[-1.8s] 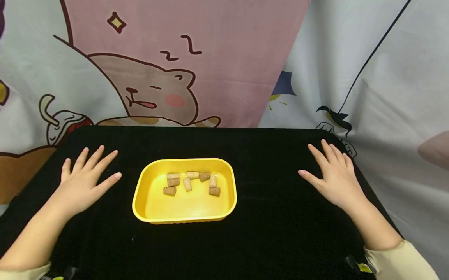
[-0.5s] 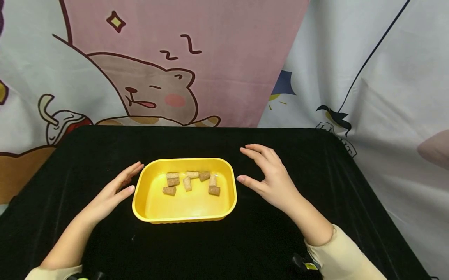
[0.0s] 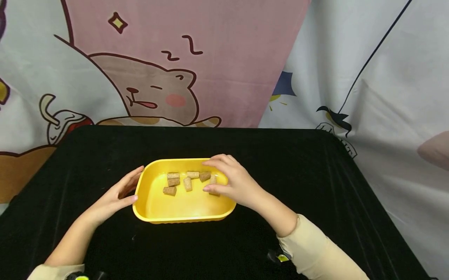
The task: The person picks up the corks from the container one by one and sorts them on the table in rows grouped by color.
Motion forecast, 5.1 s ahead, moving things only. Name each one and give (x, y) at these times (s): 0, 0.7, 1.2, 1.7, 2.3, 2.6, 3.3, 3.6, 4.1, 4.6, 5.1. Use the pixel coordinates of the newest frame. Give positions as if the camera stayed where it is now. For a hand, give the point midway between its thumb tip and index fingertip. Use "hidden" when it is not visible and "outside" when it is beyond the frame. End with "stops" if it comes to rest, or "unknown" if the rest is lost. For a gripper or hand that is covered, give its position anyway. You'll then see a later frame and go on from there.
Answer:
light tan cork: (188, 184) (188, 184) (187, 184) (188, 184) (188, 186) (187, 184) (195, 178) (206, 174) (231, 165) (246, 163) (247, 169)
right hand: (207, 177) (191, 181) (192, 183) (192, 185) (191, 187) (191, 185) (200, 179) (212, 176) (237, 167) (252, 164) (253, 170)

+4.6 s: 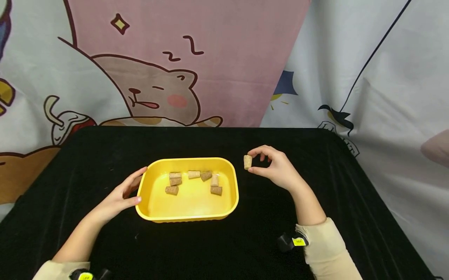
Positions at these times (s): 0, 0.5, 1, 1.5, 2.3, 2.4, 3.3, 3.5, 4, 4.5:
light tan cork: (248, 162) (248, 168) (248, 174) (248, 175) stops
right hand: (254, 163) (254, 169) (254, 174) (254, 175) (251, 165) (248, 165) (223, 170) (221, 172) (218, 181) (218, 183)

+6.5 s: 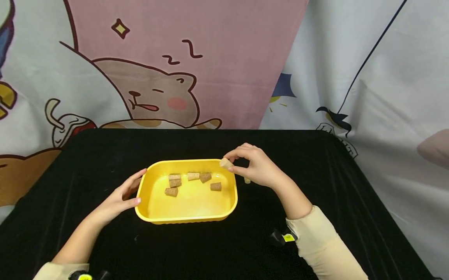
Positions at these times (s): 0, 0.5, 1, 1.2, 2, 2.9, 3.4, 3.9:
light tan cork: (226, 163) (246, 164) (258, 169) (258, 172) (259, 176) stops
right hand: (231, 165) (252, 165) (264, 168) (264, 170) (265, 174) (264, 167) (249, 164) (214, 171)

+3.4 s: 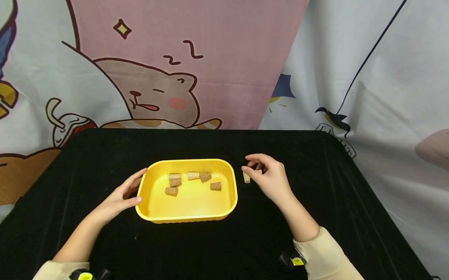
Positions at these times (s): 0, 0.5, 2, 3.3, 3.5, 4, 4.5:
light tan cork: (194, 176) (194, 176) (194, 177) (193, 177) (194, 174) (201, 168) (217, 170)
right hand: (249, 164) (214, 170) (195, 179) (196, 177) (197, 175) (205, 170) (222, 171)

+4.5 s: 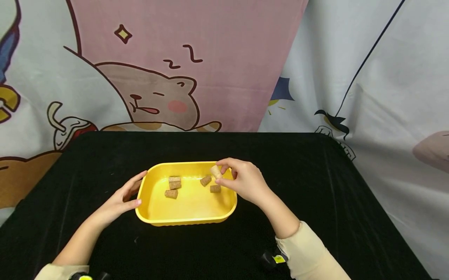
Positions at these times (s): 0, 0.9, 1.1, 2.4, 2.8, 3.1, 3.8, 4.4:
light tan cork: (216, 172) (253, 168) (262, 167) (269, 178) stops
right hand: (221, 174) (258, 170) (267, 169) (275, 180) (274, 180) (275, 177) (265, 169) (230, 176)

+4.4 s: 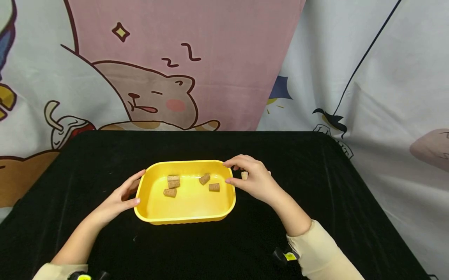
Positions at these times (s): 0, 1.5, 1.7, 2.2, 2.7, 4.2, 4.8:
light tan cork: (173, 178) (173, 178) (173, 178) (173, 178) (174, 178) (182, 169) (199, 169)
right hand: (229, 175) (178, 174) (177, 177) (176, 178) (177, 180) (187, 169) (204, 171)

